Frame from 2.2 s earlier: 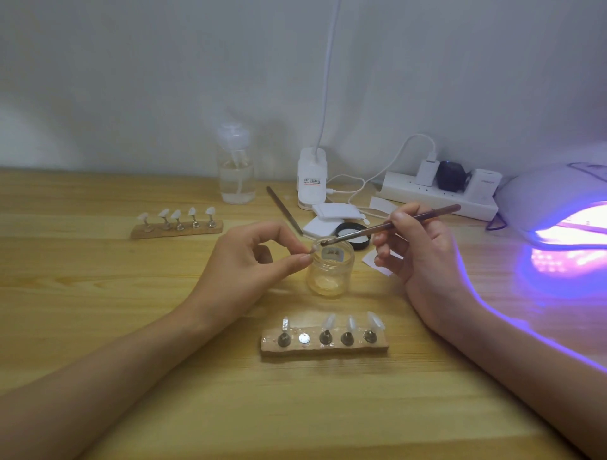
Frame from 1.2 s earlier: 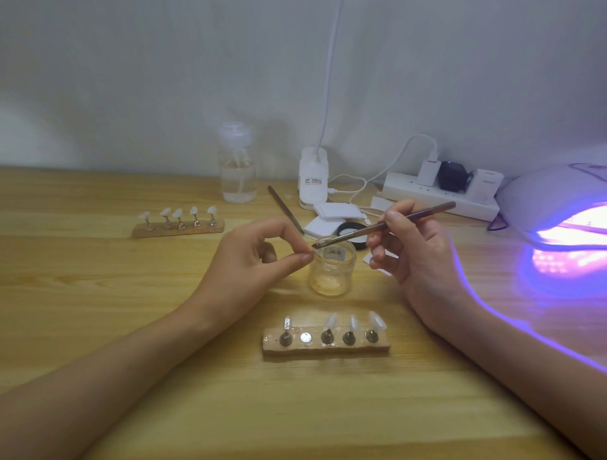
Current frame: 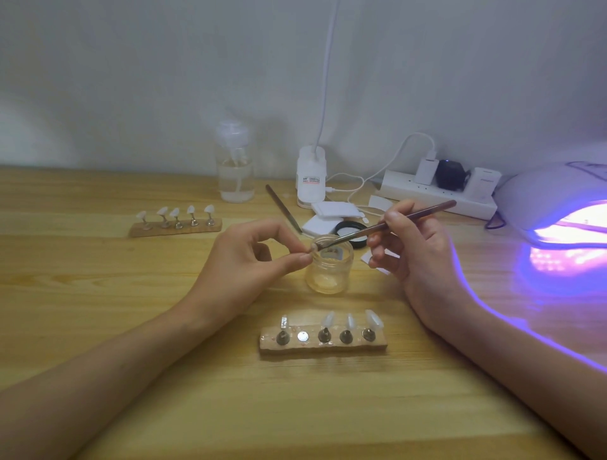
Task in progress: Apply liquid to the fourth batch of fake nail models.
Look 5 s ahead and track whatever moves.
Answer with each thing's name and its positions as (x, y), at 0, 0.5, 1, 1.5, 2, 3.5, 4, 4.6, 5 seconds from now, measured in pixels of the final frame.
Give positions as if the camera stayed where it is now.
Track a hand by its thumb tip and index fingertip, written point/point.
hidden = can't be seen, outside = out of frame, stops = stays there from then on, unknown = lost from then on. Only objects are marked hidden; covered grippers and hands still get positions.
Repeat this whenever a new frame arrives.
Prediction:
brown-handled nail brush: (386, 225) (385, 223) (387, 223) (383, 225) (384, 227) (414, 221) (439, 221) (431, 220) (426, 223)
fake nail on metal peg: (312, 249) (312, 250) (312, 250) (312, 250) (312, 251) (312, 249) (312, 249) (315, 299) (302, 327)
left hand: (312, 259)/(300, 260) (313, 262)/(301, 260) (313, 260)/(301, 260) (314, 261)/(300, 260) (313, 259)/(301, 258) (310, 257)/(300, 259) (315, 258)/(301, 259) (320, 309)/(318, 304) (309, 335)/(310, 334)
right hand: (384, 210)/(384, 223) (385, 208)/(387, 219) (386, 209)/(388, 220) (382, 210)/(384, 222) (383, 212)/(384, 224) (412, 206)/(419, 219) (429, 220)/(428, 220) (428, 214)/(430, 217) (421, 214)/(425, 218)

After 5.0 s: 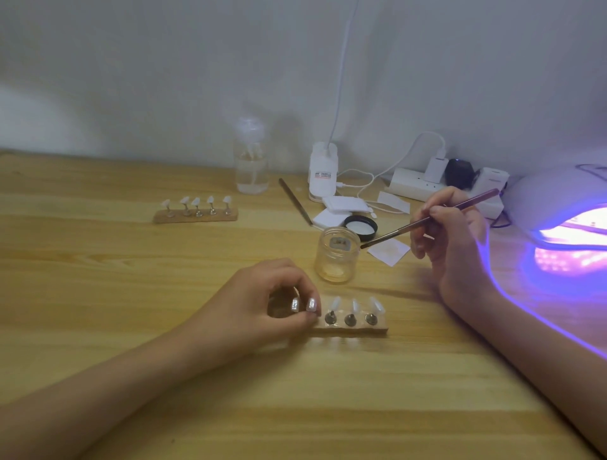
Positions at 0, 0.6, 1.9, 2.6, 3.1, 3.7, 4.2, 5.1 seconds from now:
brown-handled nail brush: (430, 219) (429, 216) (405, 216) (396, 217) stops
fake nail on metal peg: (332, 312) (329, 313) (313, 218) (323, 239) stops
left hand: (316, 317)/(318, 315) (322, 322)/(331, 311) (317, 227)/(323, 224) (320, 244)/(317, 242) (321, 245)/(316, 245) stops
right hand: (426, 211)/(428, 215) (431, 207)/(432, 210) (405, 201)/(406, 213) (404, 203)/(403, 215) (394, 202)/(400, 217) stops

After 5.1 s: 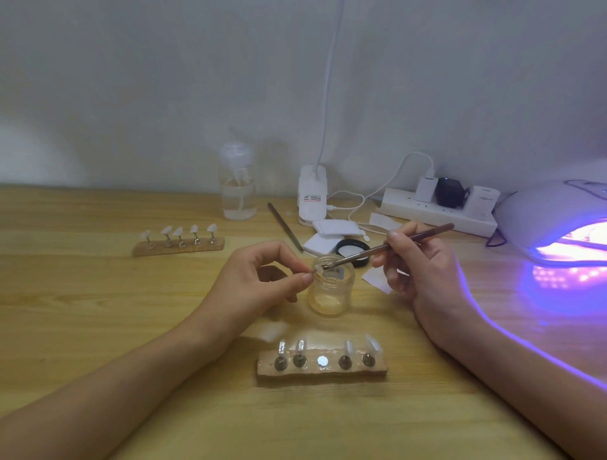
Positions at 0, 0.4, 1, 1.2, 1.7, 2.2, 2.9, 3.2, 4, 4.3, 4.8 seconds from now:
left hand: (314, 279)/(307, 278) (320, 283)/(309, 281) (322, 286)/(312, 280) (323, 286)/(312, 281) (324, 287)/(313, 282) (322, 286)/(312, 283) (325, 287)/(312, 281) (322, 286)/(309, 282) (314, 277)/(305, 279) stops

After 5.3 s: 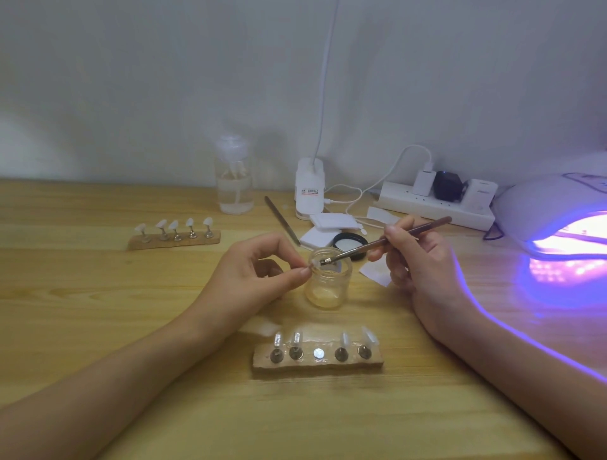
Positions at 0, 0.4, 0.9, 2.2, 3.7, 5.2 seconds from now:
brown-handled nail brush: (386, 240) (386, 237) (385, 240) (412, 231) (418, 235) (390, 230)
fake nail on metal peg: (312, 266) (313, 265) (312, 265) (312, 265) (319, 339) (308, 350)
fake nail on metal peg: (341, 348) (341, 348) (341, 348) (341, 348) (341, 348) (301, 233)
left hand: (311, 273)/(300, 274) (312, 273)/(301, 275) (311, 272)/(302, 274) (311, 274)/(300, 276) (321, 352)/(322, 349) (309, 247)/(305, 245)
right hand: (389, 218)/(396, 237) (391, 214)/(398, 235) (387, 219)/(394, 235) (413, 218)/(415, 225) (421, 225)/(422, 226) (386, 210)/(396, 227)

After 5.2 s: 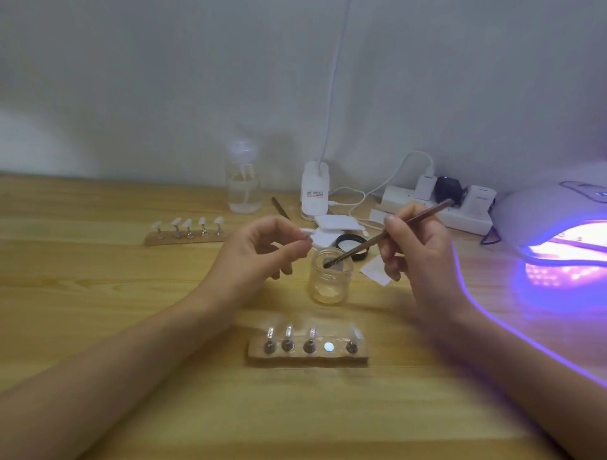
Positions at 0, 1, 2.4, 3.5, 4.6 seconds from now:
fake nail on metal peg: (306, 234) (311, 259) stops
left hand: (313, 248)/(310, 246) (308, 267)/(305, 264) (309, 265)/(306, 266) (310, 267)/(305, 269) (314, 270)/(303, 269)
right hand: (386, 215)/(394, 231) (392, 226)/(396, 241) (385, 224)/(393, 241) (381, 224)/(389, 242) (387, 222)/(394, 239)

